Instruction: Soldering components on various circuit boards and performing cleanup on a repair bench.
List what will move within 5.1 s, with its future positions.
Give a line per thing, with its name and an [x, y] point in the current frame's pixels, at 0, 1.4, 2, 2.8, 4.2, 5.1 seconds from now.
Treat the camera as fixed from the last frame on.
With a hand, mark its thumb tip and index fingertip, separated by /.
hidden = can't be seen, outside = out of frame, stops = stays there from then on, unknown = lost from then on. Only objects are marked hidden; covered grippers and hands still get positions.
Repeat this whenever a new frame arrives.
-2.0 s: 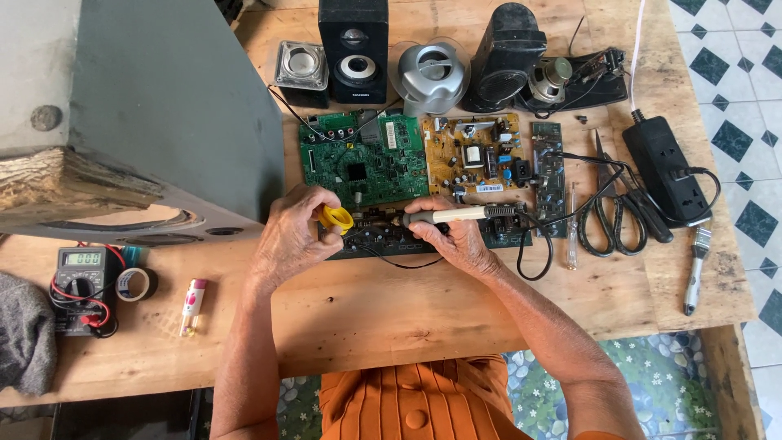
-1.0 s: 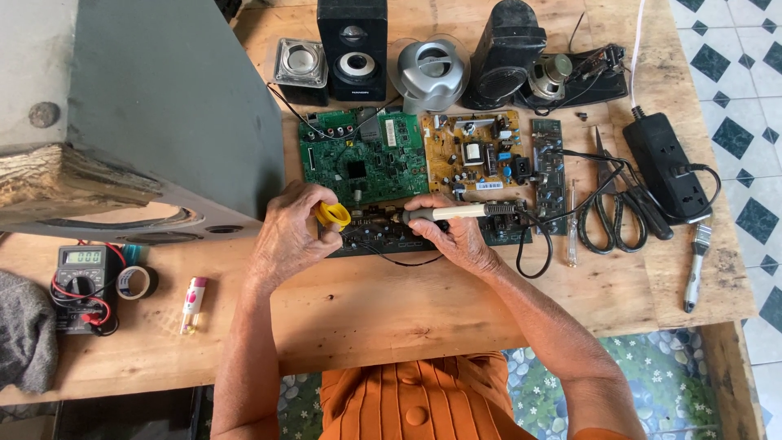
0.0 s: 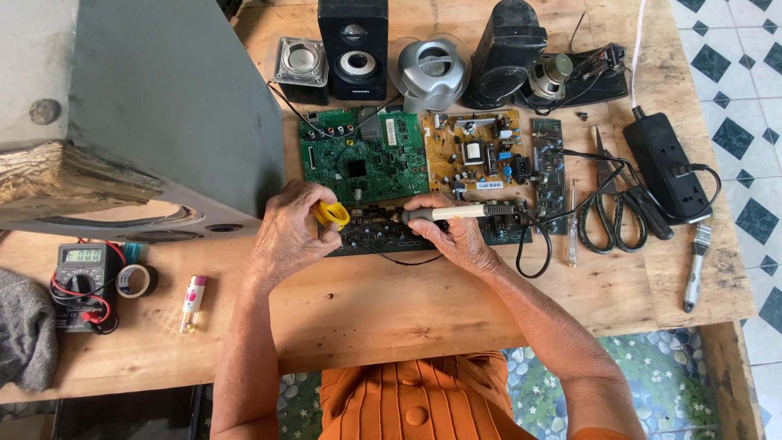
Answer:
yellow solder wire spool: [332, 215] [332, 215] [332, 215] [362, 223] [416, 222] [414, 221]
white-handled soldering iron: [450, 213] [449, 213] [449, 213] [510, 185] [550, 176] [535, 181]
left hand: [333, 224]/[334, 204] [334, 223]/[334, 204] [335, 224]/[335, 204] [370, 236]/[365, 199] [412, 237]/[428, 209] [412, 237]/[429, 211]
right hand: [413, 221]/[409, 205] [414, 222]/[409, 206] [415, 219]/[411, 204] [467, 190]/[459, 181] [510, 186]/[509, 180] [497, 194]/[496, 187]

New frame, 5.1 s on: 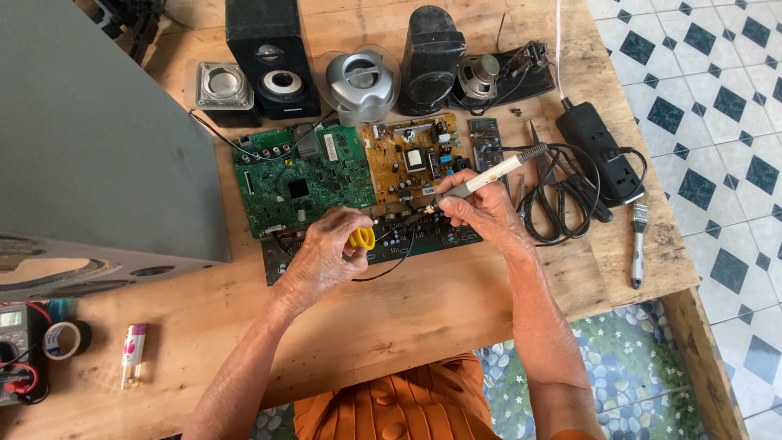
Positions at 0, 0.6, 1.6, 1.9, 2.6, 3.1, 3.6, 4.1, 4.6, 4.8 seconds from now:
yellow solder wire spool: [360, 238] [361, 241] [357, 241] [357, 233] [353, 237] [354, 235] [352, 239] [350, 236] [345, 234] [343, 232]
left hand: [361, 254]/[374, 226] [361, 256]/[375, 230] [359, 256]/[369, 230] [355, 251]/[367, 240] [358, 250]/[363, 230] [365, 254]/[369, 242] [370, 254]/[367, 229] [365, 250]/[363, 223] stops

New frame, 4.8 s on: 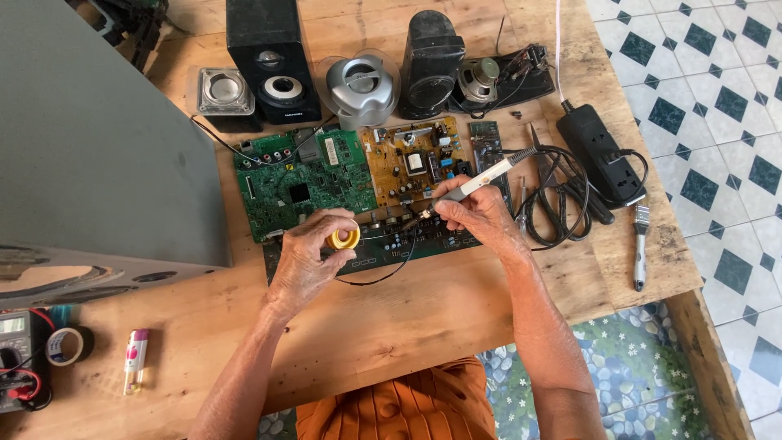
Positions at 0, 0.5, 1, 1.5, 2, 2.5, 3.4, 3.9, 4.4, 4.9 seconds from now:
yellow solder wire spool: [343, 237] [344, 235] [345, 238] [345, 238] [345, 243] [346, 248] [351, 252] stops
left hand: [358, 247]/[358, 226] [361, 247]/[358, 228] [362, 250]/[359, 231] [365, 251]/[358, 234] [364, 256]/[355, 239] [365, 255]/[353, 246] [369, 258]/[358, 249] stops

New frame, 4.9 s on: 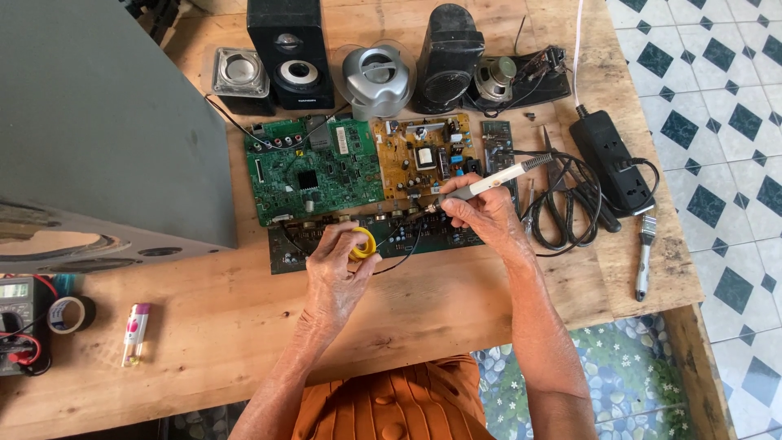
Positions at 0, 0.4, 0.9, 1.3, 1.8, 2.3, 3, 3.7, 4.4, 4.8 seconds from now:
yellow solder wire spool: [362, 243] [361, 245] [360, 245] [363, 248] [361, 251] [352, 250] [377, 233] [377, 240] [368, 229] [348, 217]
white-handled soldering iron: [480, 187] [480, 187] [479, 187] [479, 187] [479, 189] [488, 187] [474, 214] [481, 201] [485, 206] [467, 251]
left hand: [379, 250]/[365, 240] [378, 252]/[364, 243] [374, 254]/[366, 245] [377, 257]/[373, 247] [374, 259]/[368, 248] [369, 262]/[361, 250] [397, 249]/[383, 232] [389, 254]/[379, 239] [380, 241]/[374, 227] [362, 226]/[352, 215]
right hand: [443, 202]/[443, 194] [443, 201]/[443, 193] [442, 202]/[442, 194] [443, 202]/[442, 194] [443, 203]/[443, 195] [449, 201]/[449, 192] [432, 233]/[425, 222] [441, 212]/[444, 218] [440, 221]/[449, 228] [418, 275]/[427, 281]

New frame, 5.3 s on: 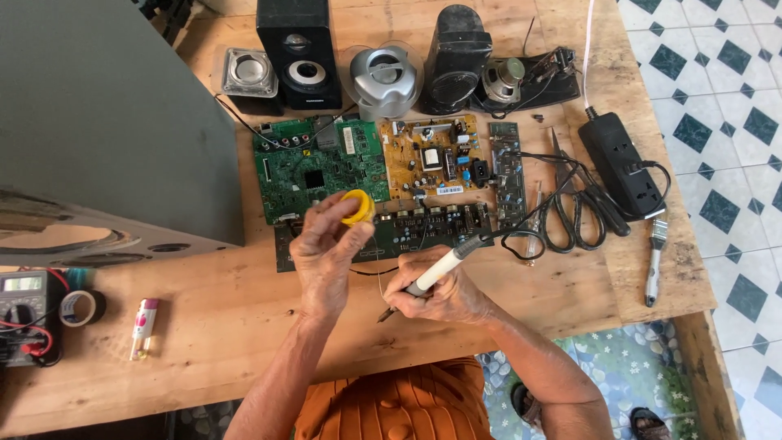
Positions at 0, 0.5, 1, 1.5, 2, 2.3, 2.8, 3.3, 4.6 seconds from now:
yellow solder wire spool: [356, 208] [366, 217] [402, 229] [390, 238] [373, 286] [377, 275] [376, 258] [383, 265] [378, 275]
white-handled soldering iron: [430, 277] [413, 283] [406, 284] [409, 274] [452, 235] [458, 231] [521, 214] [511, 277] [470, 311]
left hand: [371, 223]/[356, 200] [380, 229]/[367, 219] [400, 239]/[397, 229] [374, 237]/[379, 249] [363, 278]/[380, 279] [377, 280]/[376, 280] [393, 262]/[377, 251] [405, 280]/[382, 253] [394, 284]/[376, 268]
right hand: [384, 295]/[388, 298] [372, 301]/[370, 299] [369, 314]/[370, 305] [374, 299]/[376, 288] [410, 257]/[416, 260] [413, 251]/[417, 254] [469, 212]/[468, 213] [465, 263]/[472, 250] [442, 293]/[440, 280]

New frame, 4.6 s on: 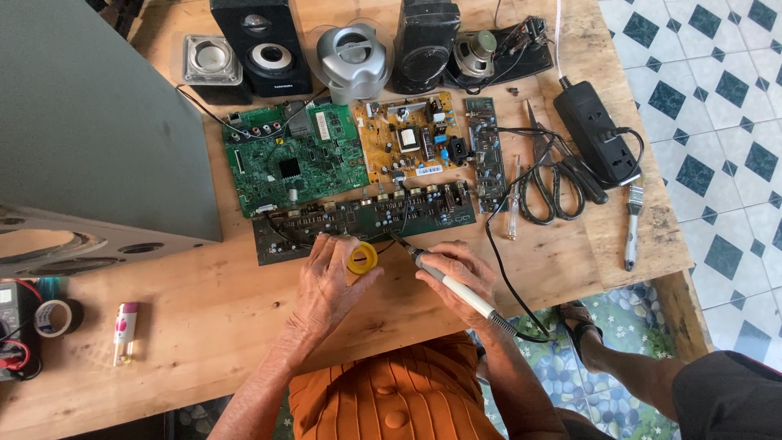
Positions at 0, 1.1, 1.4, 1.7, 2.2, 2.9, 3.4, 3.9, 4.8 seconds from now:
yellow solder wire spool: [360, 258] [358, 258] [358, 258] [382, 257] [402, 247] [406, 245] [408, 241] [409, 239] [395, 236]
white-handled soldering iron: [453, 285] [457, 285] [458, 285] [489, 277] [483, 276] [484, 274] [483, 273] [485, 274] [505, 218]
left hand: [377, 266]/[357, 250] [377, 266]/[354, 250] [377, 266]/[355, 251] [398, 264]/[380, 247] [414, 252]/[402, 232] [417, 248]/[401, 228] [417, 246]/[400, 226] [425, 243]/[400, 230] [400, 240]/[391, 224]
right hand: [424, 270]/[422, 257] [422, 266]/[425, 258] [424, 266]/[438, 278] [455, 253]/[464, 246] [448, 251]/[457, 245] [451, 250]/[461, 243] [447, 247]/[457, 240] [449, 249]/[459, 242] [463, 224]/[458, 207]

